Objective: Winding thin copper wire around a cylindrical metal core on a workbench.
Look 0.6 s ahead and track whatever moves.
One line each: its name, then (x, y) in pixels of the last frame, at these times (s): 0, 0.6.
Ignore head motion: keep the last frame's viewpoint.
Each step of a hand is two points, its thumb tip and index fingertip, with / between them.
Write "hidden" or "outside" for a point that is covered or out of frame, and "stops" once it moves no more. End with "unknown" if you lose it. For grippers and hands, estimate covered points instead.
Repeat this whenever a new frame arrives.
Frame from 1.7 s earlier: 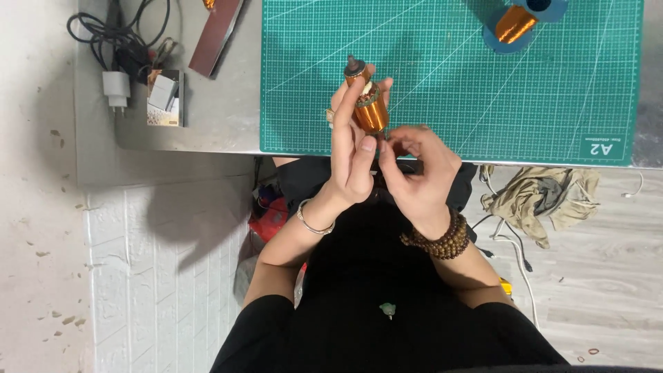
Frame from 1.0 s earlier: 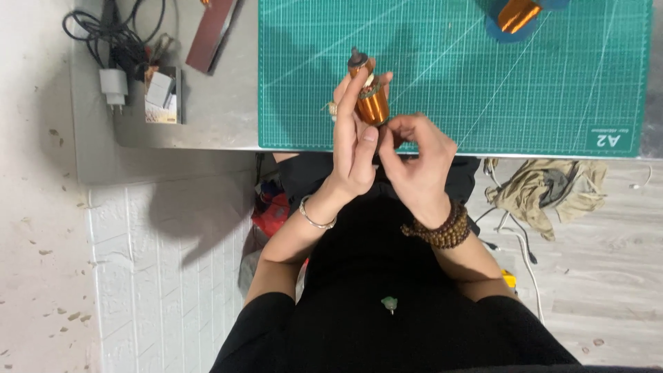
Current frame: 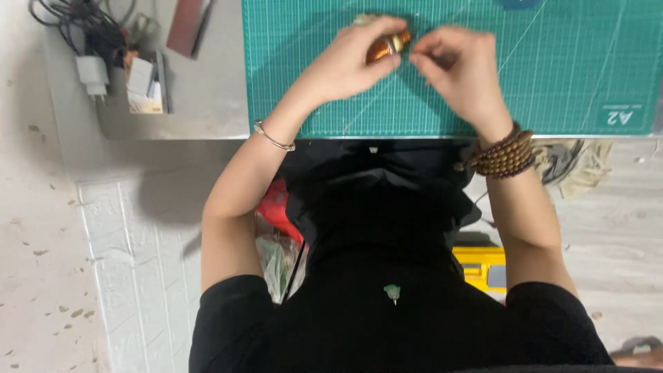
left hand: (398, 59)/(408, 25) (372, 65)/(382, 33)
right hand: (407, 55)/(411, 57) (446, 45)/(450, 50)

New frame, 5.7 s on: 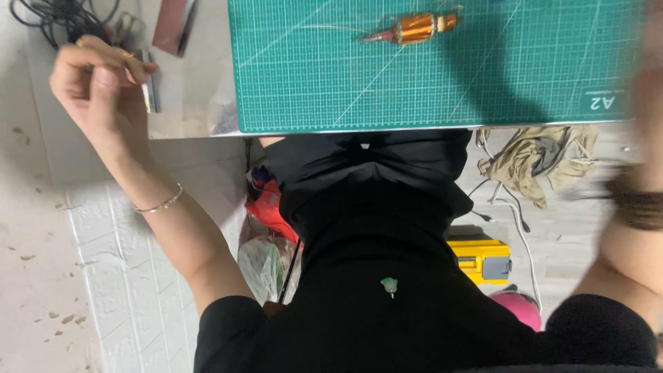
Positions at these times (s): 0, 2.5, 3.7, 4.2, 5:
left hand: (109, 67)/(116, 72) (229, 66)/(234, 48) (176, 49)/(179, 44) (148, 88)/(156, 86) (176, 94)/(185, 94)

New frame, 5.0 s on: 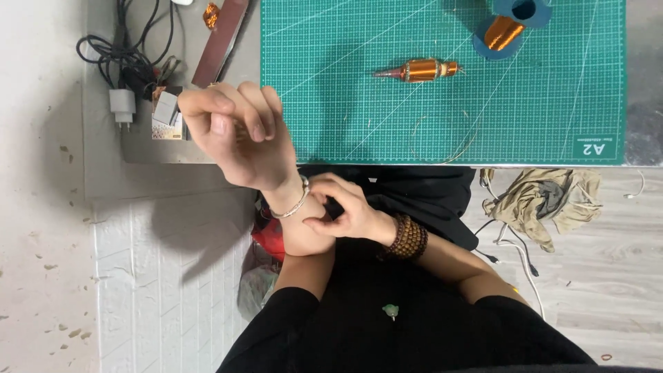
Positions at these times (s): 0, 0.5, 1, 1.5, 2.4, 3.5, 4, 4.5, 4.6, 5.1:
thin copper wire strand: (464, 144) (464, 144) (464, 144) (464, 144) hidden (558, 93) (552, 74) (545, 48) (547, 54) (557, 84)
left hand: (225, 114)/(232, 114) (243, 118)/(250, 118) (197, 100)/(206, 96) (214, 100)/(225, 96) (413, 54)/(406, 26) (379, 46)/(376, 50) (403, 66)/(397, 54) (408, 73)/(404, 70) (409, 70)/(405, 69) (406, 69)/(411, 66)
right hand: (305, 218)/(309, 190) (309, 218)/(324, 190) (305, 211)/(309, 176) (308, 212)/(318, 174) (461, 74)/(457, 74) (600, 65)/(599, 66) unknown

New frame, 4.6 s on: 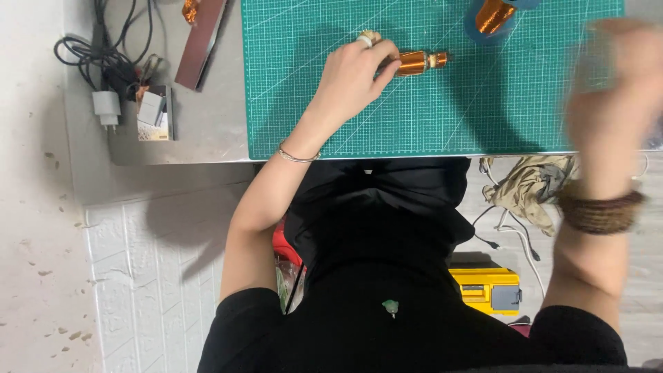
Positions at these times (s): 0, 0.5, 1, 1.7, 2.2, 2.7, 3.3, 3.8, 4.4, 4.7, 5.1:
thin copper wire strand: (539, 37) (549, 68) (559, 101) hidden hidden hidden hidden hidden hidden hidden (458, 61)
left hand: (396, 61)/(393, 59) (393, 59)/(399, 55) (392, 58)/(397, 54) (393, 65)/(395, 59) (402, 69)/(399, 55) (401, 71)/(399, 55) (402, 76)/(404, 58) (408, 75)/(415, 45) (409, 81)/(411, 51) (410, 78)/(411, 54) (424, 79)/(415, 58)
right hand: (551, 55)/(559, 34) (450, 61)/(451, 41) (463, 80)/(477, 102) (476, 54)/(501, 70) (468, 102)/(473, 114) (454, 64)/(443, 66) (472, 54)/(470, 23) (458, 64)/(480, 87) (467, 64)/(494, 90) (472, 63)/(491, 87) (468, 61)/(487, 86)

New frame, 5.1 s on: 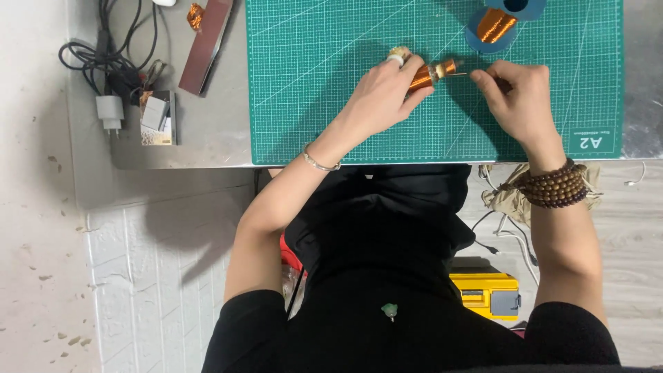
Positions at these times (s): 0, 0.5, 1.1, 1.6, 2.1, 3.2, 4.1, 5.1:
copper-wound cylindrical metal core: (421, 78) (393, 115) (394, 133) (392, 137) (400, 146) (397, 150) (394, 143) (393, 145)
thin copper wire strand: (463, 74) (433, 92) (436, 104) (438, 118) (451, 117) (448, 119) (444, 114) (445, 112)
left hand: (429, 90)/(419, 70) (393, 129)/(403, 89) (391, 146)/(401, 102) (392, 147)/(404, 109) (403, 161)/(413, 123) (393, 159)/(411, 128) (399, 153)/(409, 127) (385, 157)/(405, 118)
right hand: (472, 73)/(490, 97) (442, 83)/(468, 107) (444, 93)/(468, 116) (443, 108)/(471, 123) (461, 103)/(492, 119) (456, 107)/(490, 120) (452, 101)/(488, 121) (457, 102)/(489, 114)

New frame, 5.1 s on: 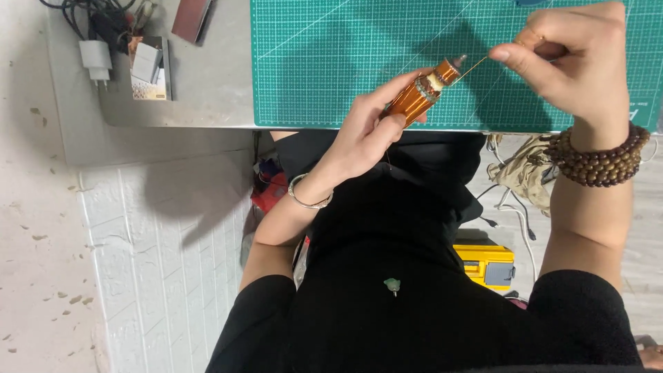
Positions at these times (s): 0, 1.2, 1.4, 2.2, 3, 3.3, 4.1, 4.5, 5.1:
copper-wound cylindrical metal core: (413, 102) (412, 102) (410, 105) (351, 14) (347, 5) (352, 7) (356, 10) (356, 1) (370, 13)
thin copper wire strand: (476, 65) (481, 63) (482, 66) hidden (414, 158) (416, 171) hidden hidden hidden
left hand: (403, 115)/(430, 71) (415, 121)/(429, 79) (414, 125)/(427, 78) (345, 21)/outside outside/(367, 4) outside outside outside (353, 4)/outside
right hand: (491, 52)/(527, 69) (496, 48)/(543, 72) (499, 51)/(534, 70) (499, 140)/(478, 160) (438, 181)/(435, 197) (442, 202)/(435, 215) (498, 223)/(501, 236) (540, 233)/(533, 238) (478, 115)/(485, 91)

